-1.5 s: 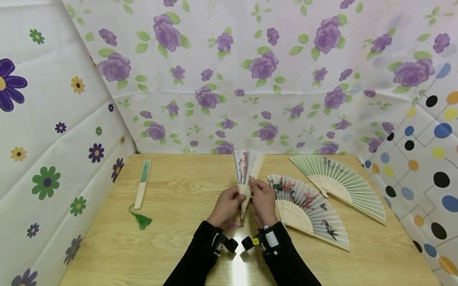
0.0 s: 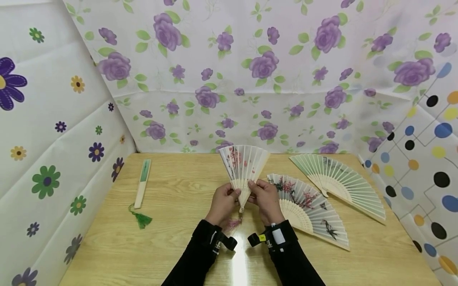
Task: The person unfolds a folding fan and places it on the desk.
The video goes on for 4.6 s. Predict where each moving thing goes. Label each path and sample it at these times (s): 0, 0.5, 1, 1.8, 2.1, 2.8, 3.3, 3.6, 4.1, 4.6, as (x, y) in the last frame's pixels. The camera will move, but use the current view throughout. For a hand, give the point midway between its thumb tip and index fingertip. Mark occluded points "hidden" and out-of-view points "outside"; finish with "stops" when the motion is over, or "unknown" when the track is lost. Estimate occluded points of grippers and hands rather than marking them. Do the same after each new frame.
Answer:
white folding fan with red blossoms and pink tassel: (243, 172) (243, 171) (242, 171) (242, 169) (242, 169) (241, 167) (240, 164) stops
left hand: (239, 187) (237, 187) (236, 186) (236, 187) (236, 186) (233, 185) (230, 182) stops

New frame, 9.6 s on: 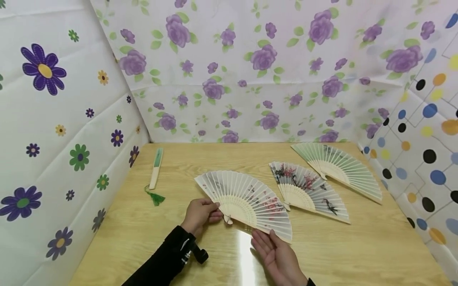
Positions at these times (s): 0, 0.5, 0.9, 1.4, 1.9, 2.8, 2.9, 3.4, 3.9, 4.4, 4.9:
green folding fan with green tassel: (156, 168) (156, 168) (156, 168) (156, 168) (156, 162) (173, 169) (175, 170) (212, 151) (230, 156) (236, 153) (236, 153)
left hand: (216, 202) (220, 210) (219, 215) (214, 209) (163, 168) (171, 182) (174, 182) (211, 164) (229, 172) (234, 173) (233, 172)
right hand: (262, 224) (267, 232) (271, 236) unknown

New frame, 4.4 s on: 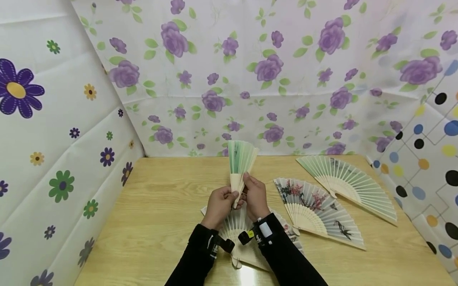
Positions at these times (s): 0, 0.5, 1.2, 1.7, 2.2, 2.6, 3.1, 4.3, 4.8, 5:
green folding fan with green tassel: (239, 170) (239, 170) (239, 167) (236, 164) (237, 162) (237, 161) (236, 161) (233, 159) stops
left hand: (237, 191) (236, 190) (236, 189) (233, 187) (233, 185) (233, 185) (231, 187) (227, 183) stops

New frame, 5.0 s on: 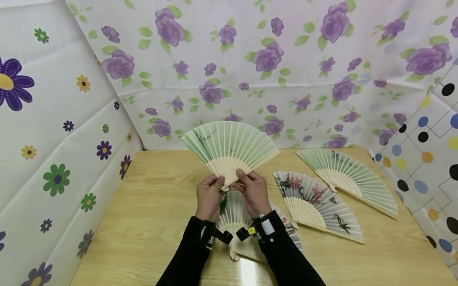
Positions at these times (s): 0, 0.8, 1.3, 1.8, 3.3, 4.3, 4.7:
right hand: (234, 168) (240, 167) (239, 168) (241, 166) (239, 168) (242, 166) (245, 165)

